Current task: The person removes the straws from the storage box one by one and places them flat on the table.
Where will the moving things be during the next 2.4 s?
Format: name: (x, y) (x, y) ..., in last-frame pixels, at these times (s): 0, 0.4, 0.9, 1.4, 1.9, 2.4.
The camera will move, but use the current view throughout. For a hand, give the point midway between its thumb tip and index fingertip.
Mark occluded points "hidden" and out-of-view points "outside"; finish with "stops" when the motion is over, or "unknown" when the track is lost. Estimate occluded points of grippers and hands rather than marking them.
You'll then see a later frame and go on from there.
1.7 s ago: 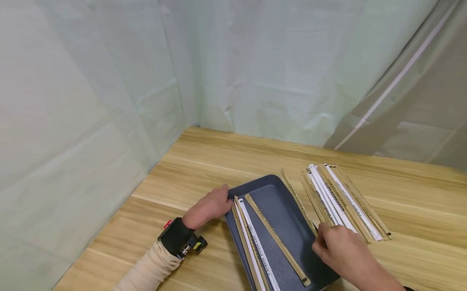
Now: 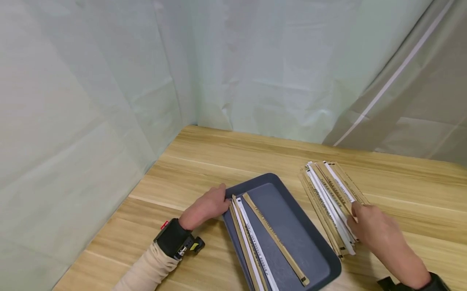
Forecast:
brown paper-wrapped straw: (276, 238) (276, 238) (276, 237) (278, 237) (277, 235) (288, 213)
right hand: (342, 220) (304, 243) (274, 272) (284, 257) (284, 258) (295, 238)

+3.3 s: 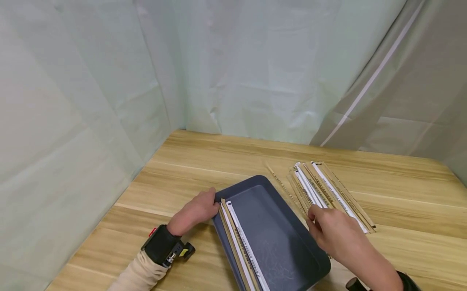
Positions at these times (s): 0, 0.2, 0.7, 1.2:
brown paper-wrapped straw: (293, 200) (293, 200) (302, 200) (319, 201)
right hand: (301, 224) (304, 224) (307, 220) (318, 219)

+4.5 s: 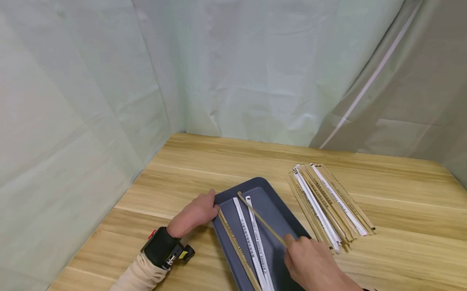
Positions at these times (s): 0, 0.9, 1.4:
brown paper-wrapped straw: (271, 229) (295, 198) (304, 193)
right hand: (280, 252) (311, 221) (318, 216)

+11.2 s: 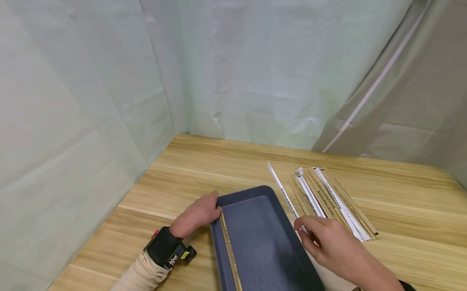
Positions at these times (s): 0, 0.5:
white paper-wrapped straw: (290, 204) (298, 197)

